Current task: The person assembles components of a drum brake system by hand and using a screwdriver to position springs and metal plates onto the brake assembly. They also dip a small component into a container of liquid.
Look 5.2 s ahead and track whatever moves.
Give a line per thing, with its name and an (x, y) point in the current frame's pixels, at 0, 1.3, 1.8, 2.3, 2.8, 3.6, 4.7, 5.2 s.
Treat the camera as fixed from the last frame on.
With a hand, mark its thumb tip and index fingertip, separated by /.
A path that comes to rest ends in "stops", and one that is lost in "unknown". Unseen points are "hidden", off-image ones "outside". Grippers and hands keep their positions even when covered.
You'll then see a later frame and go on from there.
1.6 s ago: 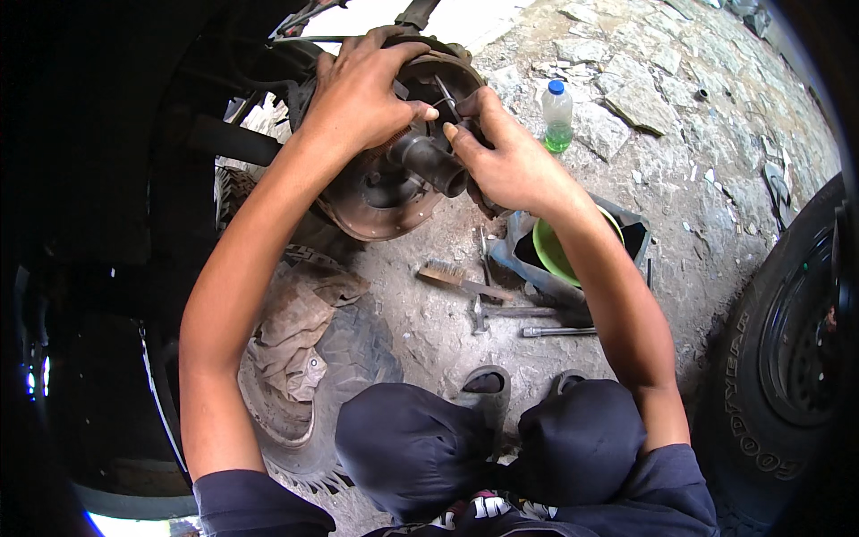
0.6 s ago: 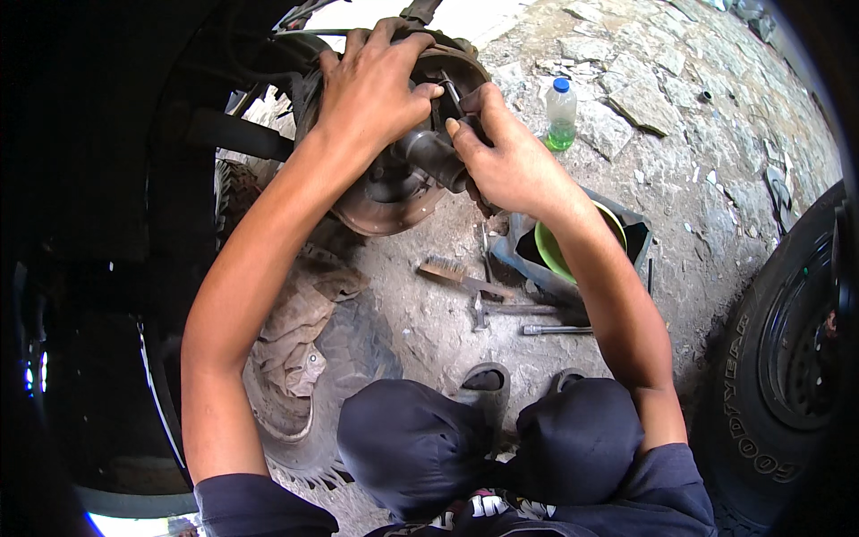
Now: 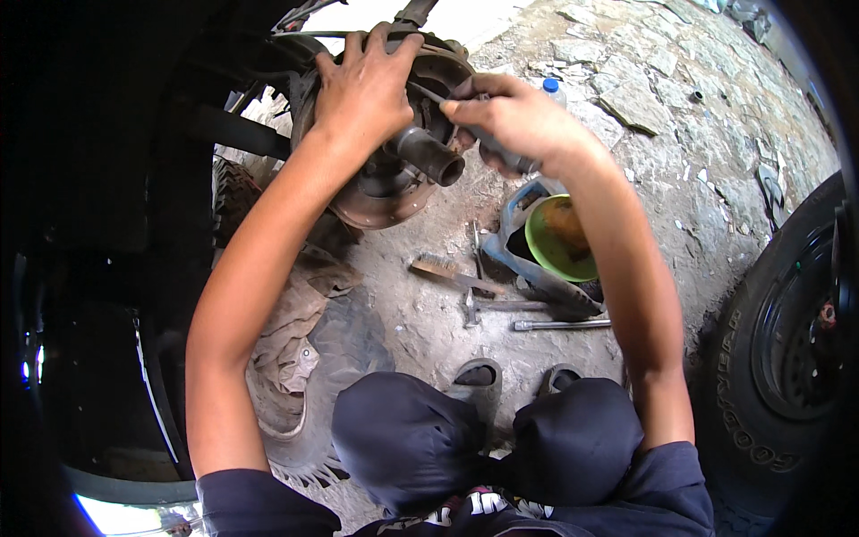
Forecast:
screwdriver with a dark handle: (472, 126) (439, 102) (474, 117) (485, 111) (541, 164) (553, 207) (513, 156) (504, 164)
left hand: (400, 98)/(415, 40) (391, 99)/(361, 14) (427, 119)/(419, 104) (393, 116)/(403, 124) (400, 118)/(416, 124) (419, 123)/(426, 128) (410, 118)/(415, 120) (416, 118)/(427, 124)
right hand: (447, 111)/(452, 115) (405, 96)/(412, 81) (436, 108)/(438, 100) (435, 103)/(445, 89) (523, 143)/(529, 145) (518, 191)/(535, 179) (483, 159)/(491, 141) (484, 167)/(491, 148)

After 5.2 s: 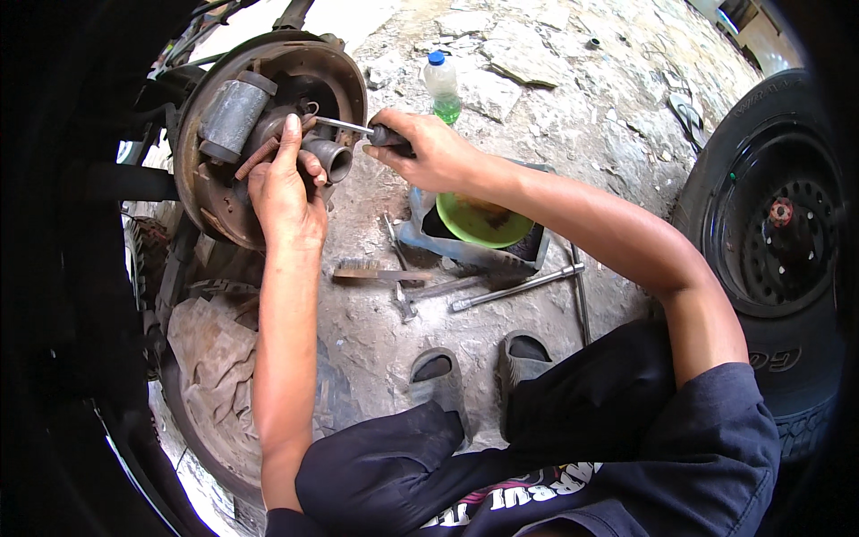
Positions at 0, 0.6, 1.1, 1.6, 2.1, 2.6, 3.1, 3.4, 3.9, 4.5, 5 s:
screwdriver with a dark handle: (376, 134) (325, 111) (391, 125) (383, 158) (386, 172) (412, 186) (487, 281) (527, 292) (527, 292) (527, 292) hidden
rusty orange brake spring: (258, 157) (256, 156) (259, 168) (265, 187) (267, 187) (264, 191) (264, 191) (264, 191) (264, 191) (264, 191) hidden
left hand: (292, 119)/(305, 123) (289, 117)/(306, 121) (303, 136)/(323, 140) (327, 168)/(336, 183) (314, 170)/(328, 191) (342, 215)/(369, 227) (462, 288)/(458, 279) (465, 260)/(470, 248) (579, 169)/(566, 163) unknown
right hand: (373, 153)/(377, 131) (342, 139)/(350, 117) (417, 135)/(429, 128) (414, 163)/(425, 146) (418, 169)/(428, 158) (439, 188)/(449, 178) (505, 291)/(497, 278) (491, 275)/(484, 266) (583, 171)/(590, 169) (788, 163)/(776, 180) unknown

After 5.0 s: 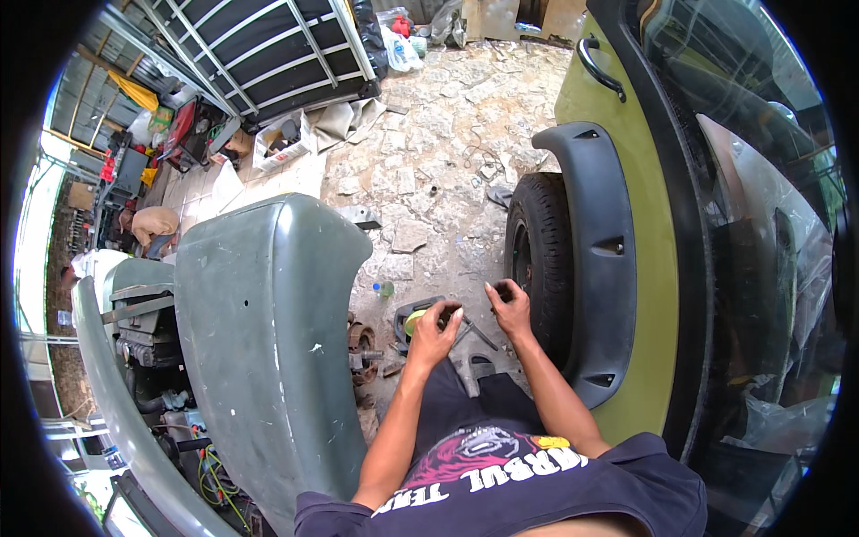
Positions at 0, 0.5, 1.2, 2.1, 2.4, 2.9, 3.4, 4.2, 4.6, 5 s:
thin braided cord: hidden hidden hidden hidden (489, 130) (489, 130) (489, 130) (481, 139) (478, 136) (481, 69)
left hand: (460, 312)/(457, 306) (445, 222)/(443, 220) (424, 58)/(423, 61) (472, 29)/(473, 35) (485, 50)/(484, 54) (475, 122)/(479, 122) (474, 146)/(480, 148) (469, 138)/(472, 141) (467, 123)/(472, 125) (467, 102)/(483, 106)
right hand: (489, 288)/(493, 291) (480, 205)/(487, 210) (488, 56)/(492, 66) (507, 51)/(508, 60) (481, 73)/(481, 80) (477, 135)/(477, 141) (463, 159)/(469, 163) (464, 156)/(467, 161) (458, 154)/(460, 157) (470, 98)/(475, 102)

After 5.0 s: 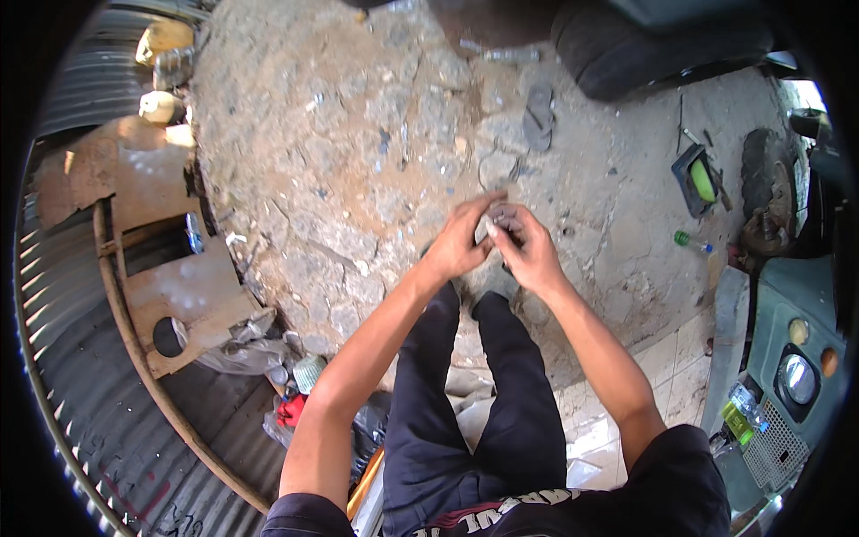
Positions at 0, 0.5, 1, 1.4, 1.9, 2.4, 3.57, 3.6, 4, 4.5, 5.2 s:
thin braided cord: (491, 222) hidden hidden hidden hidden hidden hidden hidden hidden hidden (793, 175)
left hand: (495, 235)/(499, 194) outside/(489, 483) unknown
right hand: (494, 232)/(494, 217) (691, 457)/(704, 432) unknown

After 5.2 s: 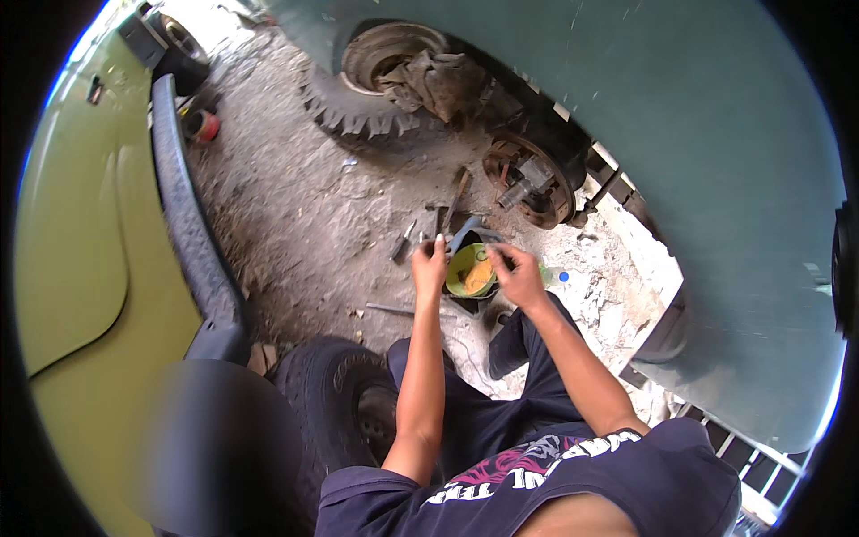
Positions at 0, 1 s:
thin braided cord: (464, 247) (545, 211)
left hand: (439, 236)/(443, 244) (512, 179)/(516, 184)
right hand: (489, 254)/(491, 251) (545, 226)/(542, 223)

